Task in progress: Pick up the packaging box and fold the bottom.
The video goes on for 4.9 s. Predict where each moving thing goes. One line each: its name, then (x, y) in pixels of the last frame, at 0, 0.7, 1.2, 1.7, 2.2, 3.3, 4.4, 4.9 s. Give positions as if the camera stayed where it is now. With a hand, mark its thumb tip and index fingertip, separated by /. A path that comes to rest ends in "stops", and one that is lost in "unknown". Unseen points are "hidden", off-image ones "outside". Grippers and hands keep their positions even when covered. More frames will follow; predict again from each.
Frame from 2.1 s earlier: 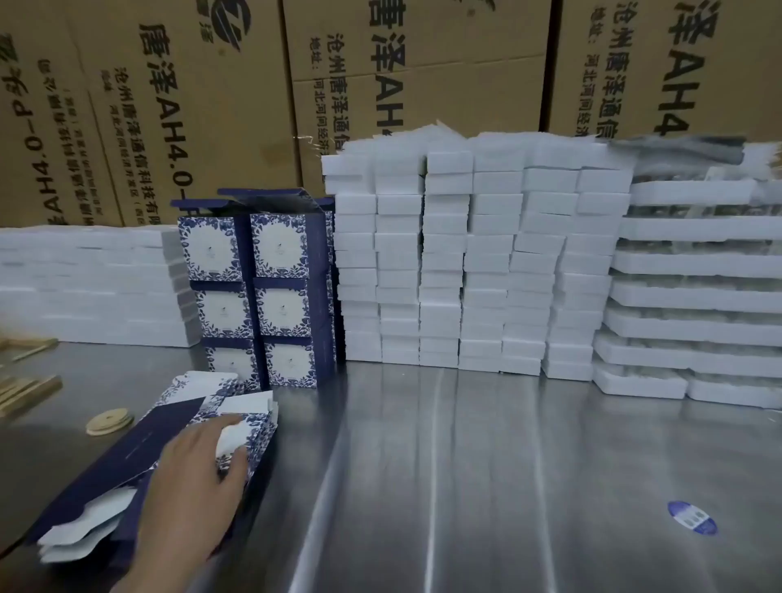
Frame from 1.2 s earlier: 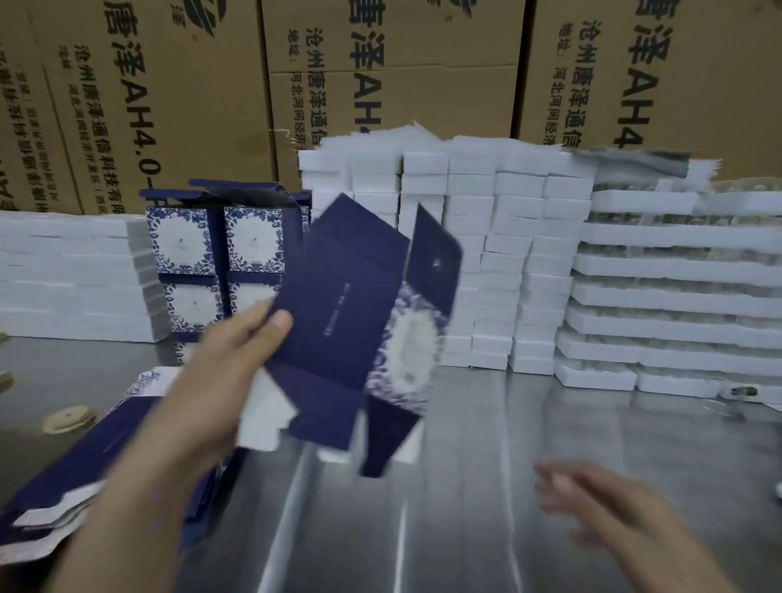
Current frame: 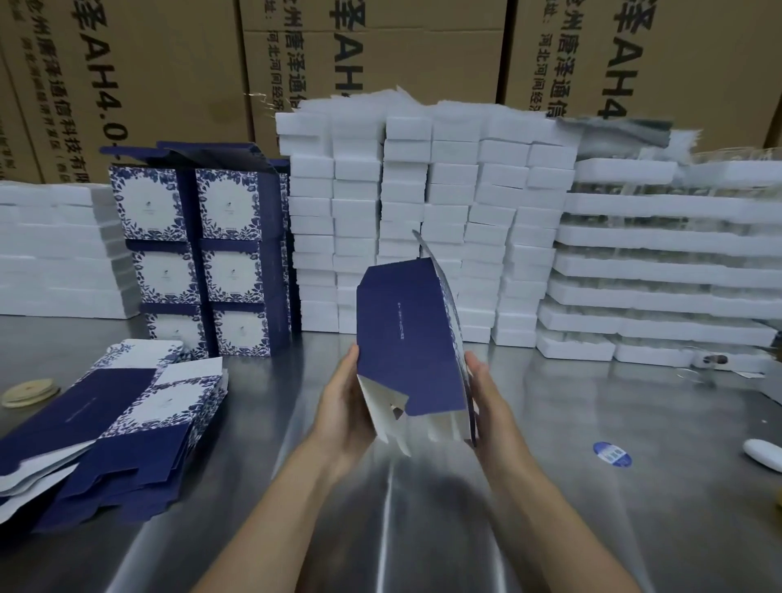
navy floral packaging box: (413, 345) (426, 341) (433, 376) (432, 370) (425, 351) (434, 382) (426, 366) (428, 373)
left hand: (361, 342)/(391, 340) (397, 374)/(368, 324) (390, 367)/(385, 361) (394, 366)/(390, 359) (428, 386)/(440, 354) (366, 371)/(383, 397) (353, 361)/(378, 384) (361, 365)/(379, 386)
right hand: (477, 358)/(454, 343) (454, 372)/(445, 369) (499, 362)/(468, 380) (478, 376)/(475, 371) (428, 395)/(434, 348) (493, 379)/(480, 398) (496, 380)/(479, 381) (493, 377)/(473, 382)

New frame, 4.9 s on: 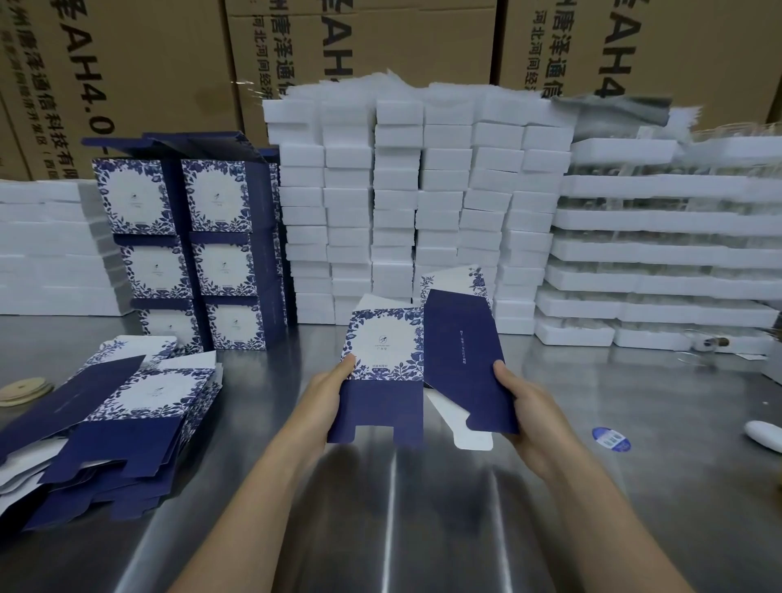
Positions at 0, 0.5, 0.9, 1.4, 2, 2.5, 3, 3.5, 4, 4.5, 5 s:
navy floral packaging box: (423, 362) (419, 377) (420, 377) (422, 383) (419, 398) (425, 411) (415, 428) (429, 417) (420, 376) (425, 377) (434, 370)
left hand: (354, 355)/(374, 376) (351, 358)/(376, 373) (358, 360)/(378, 371) (353, 360)/(378, 373) (346, 359)/(371, 374) (359, 364)/(375, 378) (340, 362)/(362, 384) (375, 373)/(393, 389) (366, 365)/(359, 336) (415, 380)/(389, 325) (374, 386)/(415, 345)
right hand: (489, 364)/(469, 369) (480, 364)/(460, 372) (483, 363)/(458, 381) (488, 356)/(461, 373) (480, 361)/(457, 385) (497, 364)/(471, 376) (479, 373)/(460, 381) (497, 357)/(471, 373) (437, 384)/(465, 335) (464, 377)/(453, 358) (486, 392)/(458, 339)

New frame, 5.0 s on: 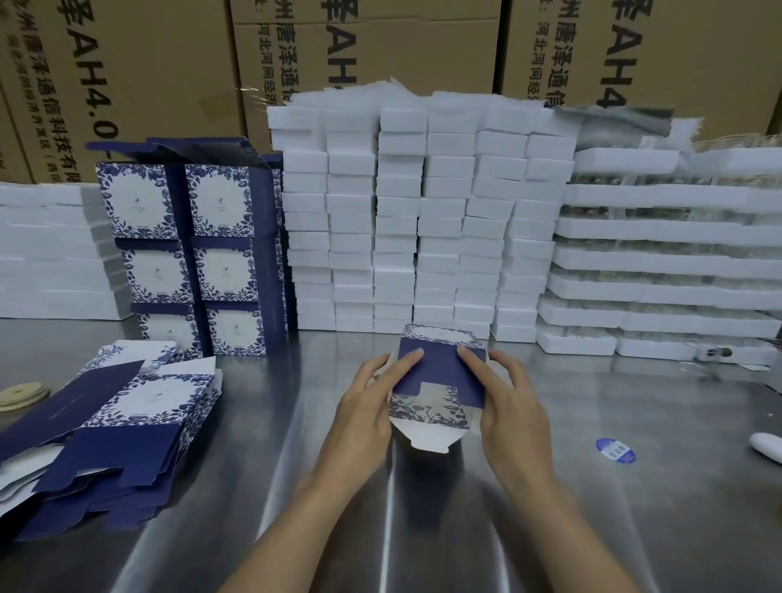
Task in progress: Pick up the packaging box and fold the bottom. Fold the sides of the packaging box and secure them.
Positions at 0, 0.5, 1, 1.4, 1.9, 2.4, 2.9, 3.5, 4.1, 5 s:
navy floral packaging box: (437, 379) (435, 379) (461, 384) (465, 374) (448, 365) (441, 361) (463, 370) (449, 351) (424, 352) (420, 357)
left hand: (376, 394)/(418, 353) (403, 405)/(435, 372) (431, 377)/(391, 323) (416, 392)/(384, 336) (411, 387)/(413, 389) (404, 395)/(424, 425) (420, 401)/(423, 445) (406, 401)/(405, 433) (396, 403)/(411, 420) (402, 408)/(412, 427)
right hand: (489, 401)/(461, 347) (446, 400)/(471, 345) (456, 384)/(496, 373) (497, 381)/(487, 385) (443, 388)/(430, 404) (441, 394)/(448, 422) (445, 421)/(456, 440) (444, 418)/(437, 437) (452, 410)/(447, 430) (459, 406)/(456, 427)

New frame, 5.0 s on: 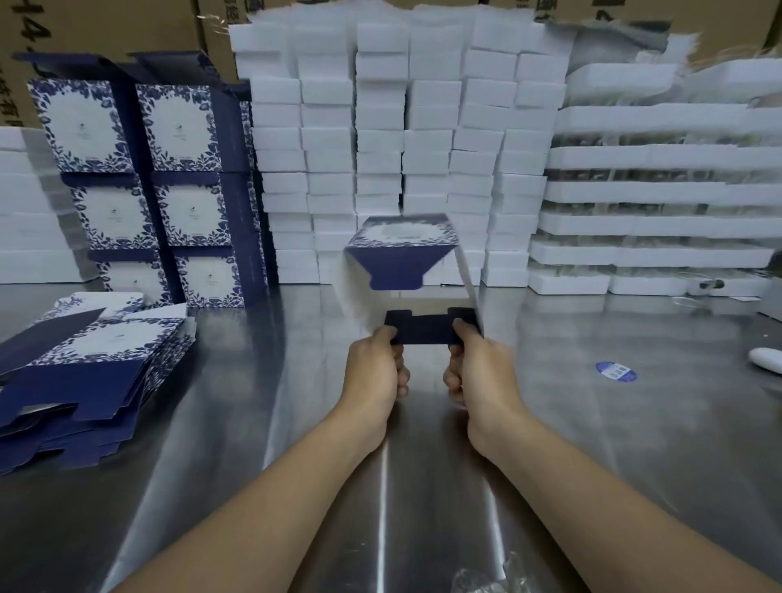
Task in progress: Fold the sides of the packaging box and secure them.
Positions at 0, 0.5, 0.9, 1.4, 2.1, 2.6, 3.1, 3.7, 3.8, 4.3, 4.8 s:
navy floral packaging box: (409, 276) (424, 278) (423, 274) (420, 269) (411, 284) (412, 283) (444, 262) (459, 271) (465, 267) (459, 270) (434, 269)
left hand: (392, 334)/(403, 349) (399, 329)/(401, 352) (398, 323)/(401, 348) (397, 316)/(403, 346) (380, 322)/(378, 362) (372, 292)/(357, 338) (411, 319)/(418, 340) (415, 322)/(417, 338) (421, 325)/(421, 341) (412, 323)/(410, 342) (424, 325)/(421, 345)
right hand: (453, 328)/(451, 348) (436, 323)/(434, 349) (439, 318)/(433, 346) (436, 323)/(427, 349) (461, 285)/(443, 305) (451, 316)/(454, 342) (455, 310)/(445, 339) (421, 325)/(420, 344) (417, 330)/(421, 347) (427, 326)/(426, 344) (423, 324)/(419, 346)

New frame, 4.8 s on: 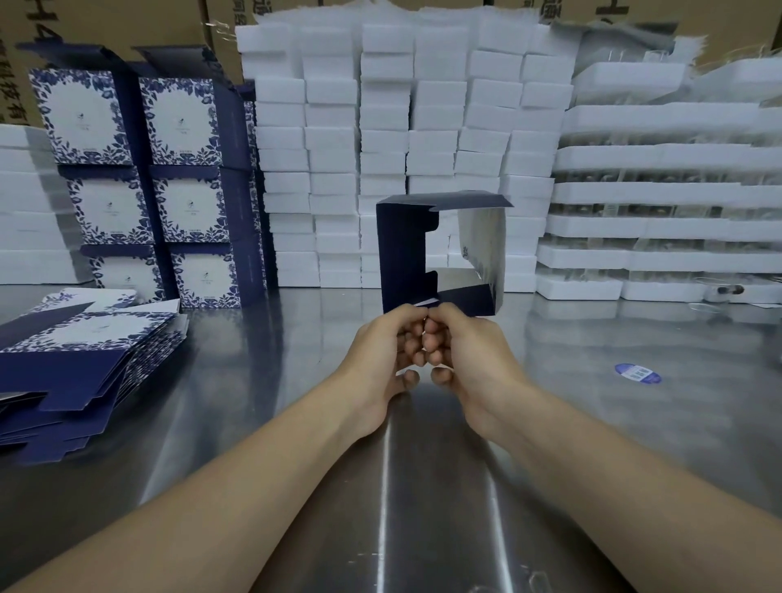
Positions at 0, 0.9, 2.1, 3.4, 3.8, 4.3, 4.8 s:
navy floral packaging box: (441, 253) (431, 255) (413, 256) (417, 293) (392, 280) (387, 258) (386, 261)
left hand: (430, 315)/(427, 336) (421, 316)/(418, 339) (420, 314)/(417, 338) (379, 274)/(366, 298) (363, 306)/(360, 299) (403, 304)/(392, 307) (417, 296)/(417, 311)
right hand: (429, 314)/(424, 336) (427, 319)/(423, 338) (430, 320)/(425, 340) (464, 257)/(481, 324) (430, 297)/(442, 287) (437, 304)/(431, 344) (441, 313)/(430, 330)

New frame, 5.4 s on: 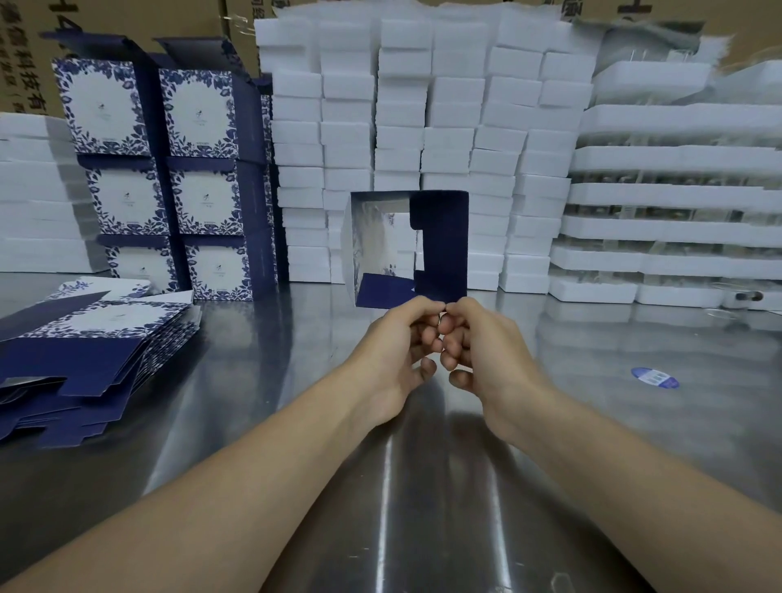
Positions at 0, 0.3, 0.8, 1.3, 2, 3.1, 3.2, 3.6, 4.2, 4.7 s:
navy floral packaging box: (407, 249) (410, 251) (427, 251) (441, 248) (450, 242) (445, 255) (444, 259) (450, 259) (470, 255) (478, 251)
left hand: (447, 311)/(437, 332) (451, 311)/(430, 336) (436, 308)/(418, 333) (425, 303)/(413, 324) (428, 291)/(432, 325) (416, 286)/(430, 324) (407, 291)/(434, 334) (416, 299)/(428, 341) (427, 301)/(442, 335) (435, 290)/(460, 341)
right hand: (445, 316)/(443, 334) (461, 317)/(465, 331) (459, 317)/(462, 330) (462, 312)/(462, 328) (472, 307)/(479, 325) (470, 311)/(478, 330) (462, 314)/(467, 334) (461, 321)/(463, 337) (457, 323)/(463, 339) (443, 323)/(442, 341)

